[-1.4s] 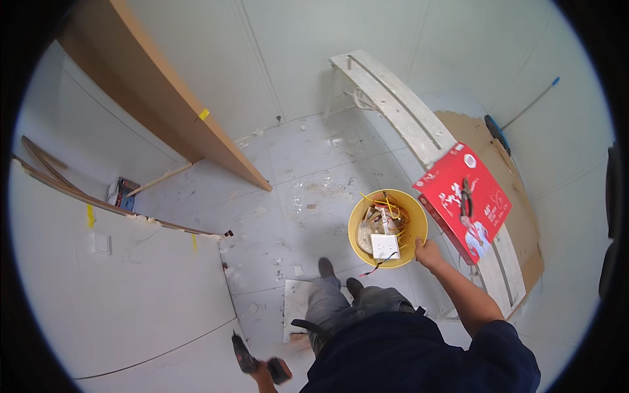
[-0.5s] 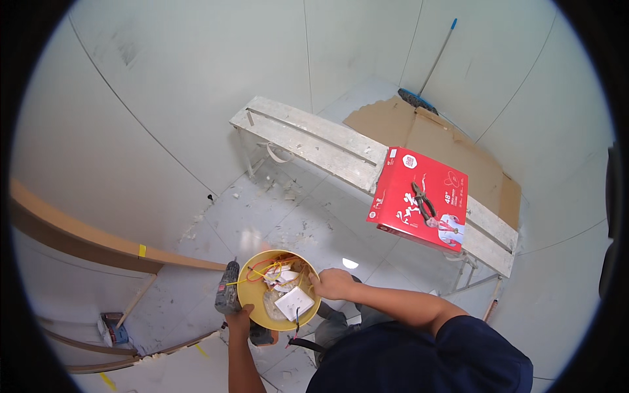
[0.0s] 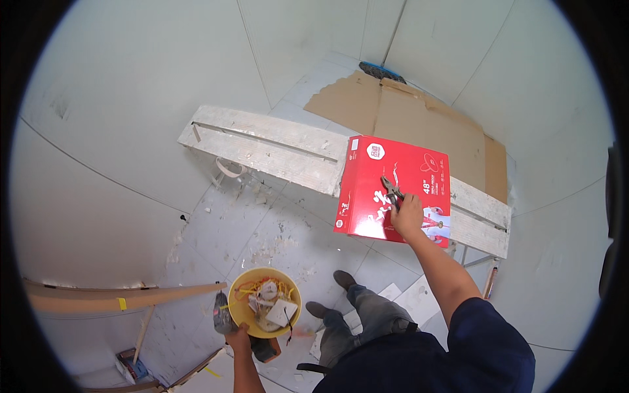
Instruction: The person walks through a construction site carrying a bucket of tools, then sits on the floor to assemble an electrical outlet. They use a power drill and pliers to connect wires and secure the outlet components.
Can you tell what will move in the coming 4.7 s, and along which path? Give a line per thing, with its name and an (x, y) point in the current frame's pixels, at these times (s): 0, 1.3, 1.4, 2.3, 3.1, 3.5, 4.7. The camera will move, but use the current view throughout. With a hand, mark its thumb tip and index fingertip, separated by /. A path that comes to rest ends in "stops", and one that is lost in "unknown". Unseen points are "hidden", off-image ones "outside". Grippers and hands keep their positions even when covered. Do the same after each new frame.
yellow bucket of electrical parts: (264, 303) (250, 353) (254, 356) (152, 330) (85, 320) (104, 385) outside
black and orange cordless drill: (224, 316) (235, 380) (243, 383) (154, 362) (94, 342) outside hidden
dark-handled pliers: (392, 194) (406, 233) (399, 249) (275, 234) hidden hidden outside
left hand: (246, 325)/(235, 316) (249, 379)/(252, 382) (254, 382)/(258, 384) (155, 353)/(167, 361) (90, 332)/(99, 338) outside outside
right hand: (396, 207)/(404, 201) (417, 229)/(414, 241) (405, 247)/(407, 254) (271, 241)/(277, 234) (92, 240)/(96, 235) (79, 300)/(81, 295) outside

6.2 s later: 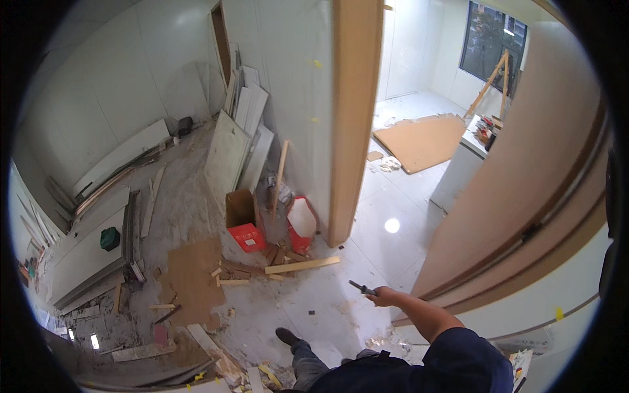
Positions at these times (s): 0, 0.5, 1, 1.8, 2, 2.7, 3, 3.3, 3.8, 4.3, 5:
yellow bucket of electrical parts: hidden (199, 366) (162, 334) (145, 334) (134, 331) (105, 323) (91, 334) (82, 342) (68, 355) hidden hidden
black and orange cordless drill: hidden (186, 388) (149, 349) (131, 343) (118, 340) (91, 325) (78, 337) (69, 341) hidden hidden hidden
dark-handled pliers: (363, 289) (324, 268) (255, 239) (185, 202) (152, 199) (97, 217) (83, 235) (70, 249) (47, 272) hidden hidden
left hand: (237, 371)/(238, 373) (194, 380)/(199, 385) (162, 342)/(169, 352) (135, 337)/(145, 345) (125, 334)/(131, 343) (93, 320)/(101, 325) (80, 328)/(88, 331) (70, 336)/(77, 341) unknown
right hand: (365, 299)/(375, 305) (318, 266)/(323, 268) (229, 206)/(233, 206) (189, 207)/(192, 206) (157, 201)/(164, 202) (103, 221)/(108, 218) (87, 237)/(91, 234) (74, 249)/(78, 246) (50, 271)/(52, 269) unknown

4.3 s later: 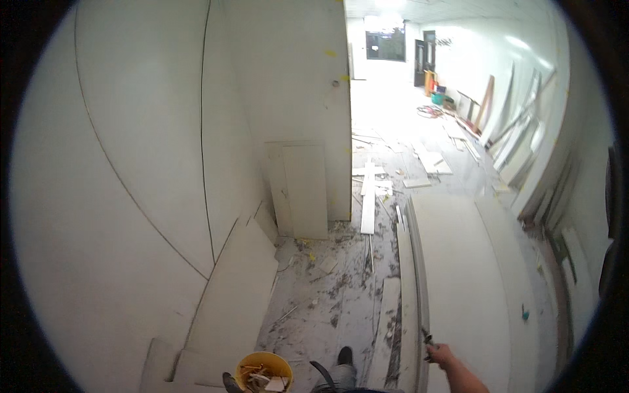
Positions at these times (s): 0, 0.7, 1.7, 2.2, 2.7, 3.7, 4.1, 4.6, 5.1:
yellow bucket of electrical parts: (264, 374) (300, 253) (303, 241) (292, 240) stops
black and orange cordless drill: (215, 392) (270, 256) (282, 267) (285, 268) (284, 266) (317, 313) (313, 301) stops
dark-handled pliers: (429, 342) (323, 221) (309, 228) (304, 230) (320, 250) (310, 261) stops
translucent plastic bag of parts: hidden hidden (281, 241) (281, 241) (281, 241) (281, 268) (273, 257) (276, 256) (281, 260)
left hand: (249, 391)/outside (284, 256)/(276, 261) (293, 262)/(292, 264) (294, 263)/(293, 264) (297, 259)/(294, 262) (316, 310)/(316, 318) (305, 277)/(302, 277) (294, 282)/(290, 283) (292, 287)/(289, 289)
right hand: (425, 347)/(426, 353) (323, 230)/(331, 237) (318, 235)/(319, 237) (308, 234)/(310, 237) (325, 257)/(329, 257) (310, 295)/(315, 293) (302, 271)/(306, 271) (295, 262)/(297, 263) (291, 261)/(295, 262)

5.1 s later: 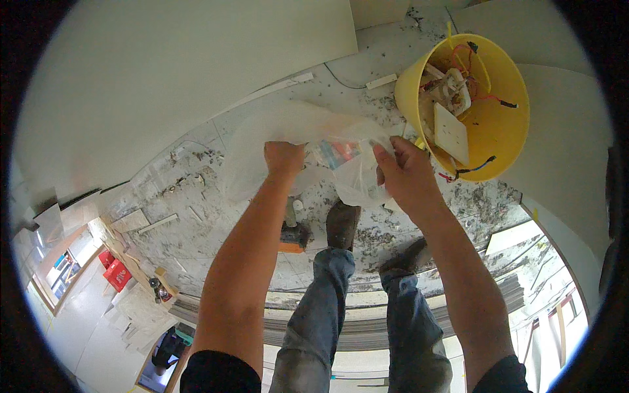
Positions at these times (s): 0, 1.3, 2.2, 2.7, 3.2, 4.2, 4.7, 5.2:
left hand: (303, 143)/(300, 131) (281, 158)/(268, 155) (273, 131)/(254, 129) (342, 326)/(343, 289) unknown
right hand: (369, 148)/(374, 160) (376, 157)/(381, 167) (377, 161)/(384, 143) (374, 310)/(378, 282) unknown

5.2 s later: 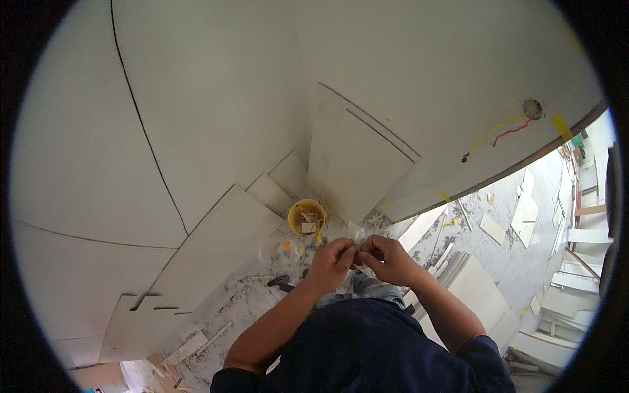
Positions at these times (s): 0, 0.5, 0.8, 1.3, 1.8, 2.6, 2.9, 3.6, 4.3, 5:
white square electrical outlet: (355, 248) (357, 248) (354, 260) (333, 276) (310, 298) (347, 274) (363, 267) (379, 273) (367, 276) (365, 276)
clear plastic wrapper: (355, 236) (357, 242) (353, 251) (329, 275) (305, 297) hidden hidden hidden hidden hidden
left hand: (354, 248)/(356, 252) (343, 250)/(342, 249) (348, 258)/(345, 253) (316, 283)/(304, 278) (285, 299)/(295, 297) (320, 293)/(318, 285) (357, 284)/(347, 269) (385, 277)/(354, 255) (380, 286)/(343, 264) (368, 285)/(344, 262)
right hand: (361, 256)/(364, 255) (377, 246)/(381, 243) (364, 253)/(361, 244) (345, 275)/(346, 269) (323, 297)/(327, 293) (355, 266)/(352, 266) (377, 257)/(362, 251) (396, 291)/(383, 252) (365, 262)/(356, 278) (360, 269)/(365, 277)

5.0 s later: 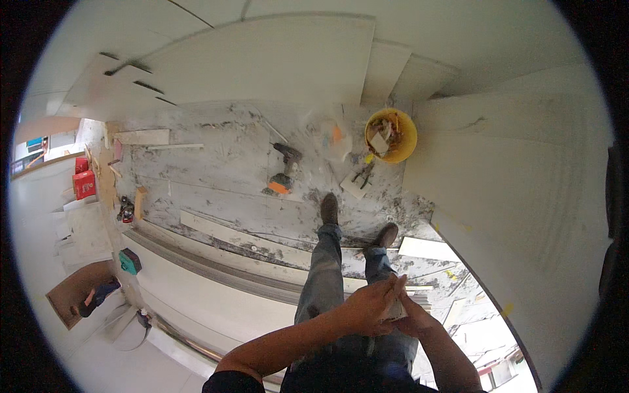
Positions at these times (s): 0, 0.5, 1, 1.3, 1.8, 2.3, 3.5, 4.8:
black and orange cordless drill: (287, 157) (287, 157) (287, 157) (282, 157) (312, 203) (336, 243) (329, 220) (338, 220)
white square electrical outlet: (395, 306) (372, 239) (376, 230) (373, 215) (371, 194) (360, 183) (365, 181) (370, 179)
left hand: (388, 324)/(401, 274) (368, 249)/(373, 218) (309, 186)/(296, 178) (284, 170)/(275, 167) (322, 213)/(316, 208) (347, 254)/(341, 244) (327, 245)/(328, 230) (330, 234)/(328, 220)
right hand: (399, 290)/(386, 289) (364, 247)/(370, 234) (382, 220)/(372, 226) (383, 206)/(373, 209) (376, 183)/(368, 185) (372, 169)/(355, 171) (376, 169)/(360, 169) (386, 165)/(368, 168)

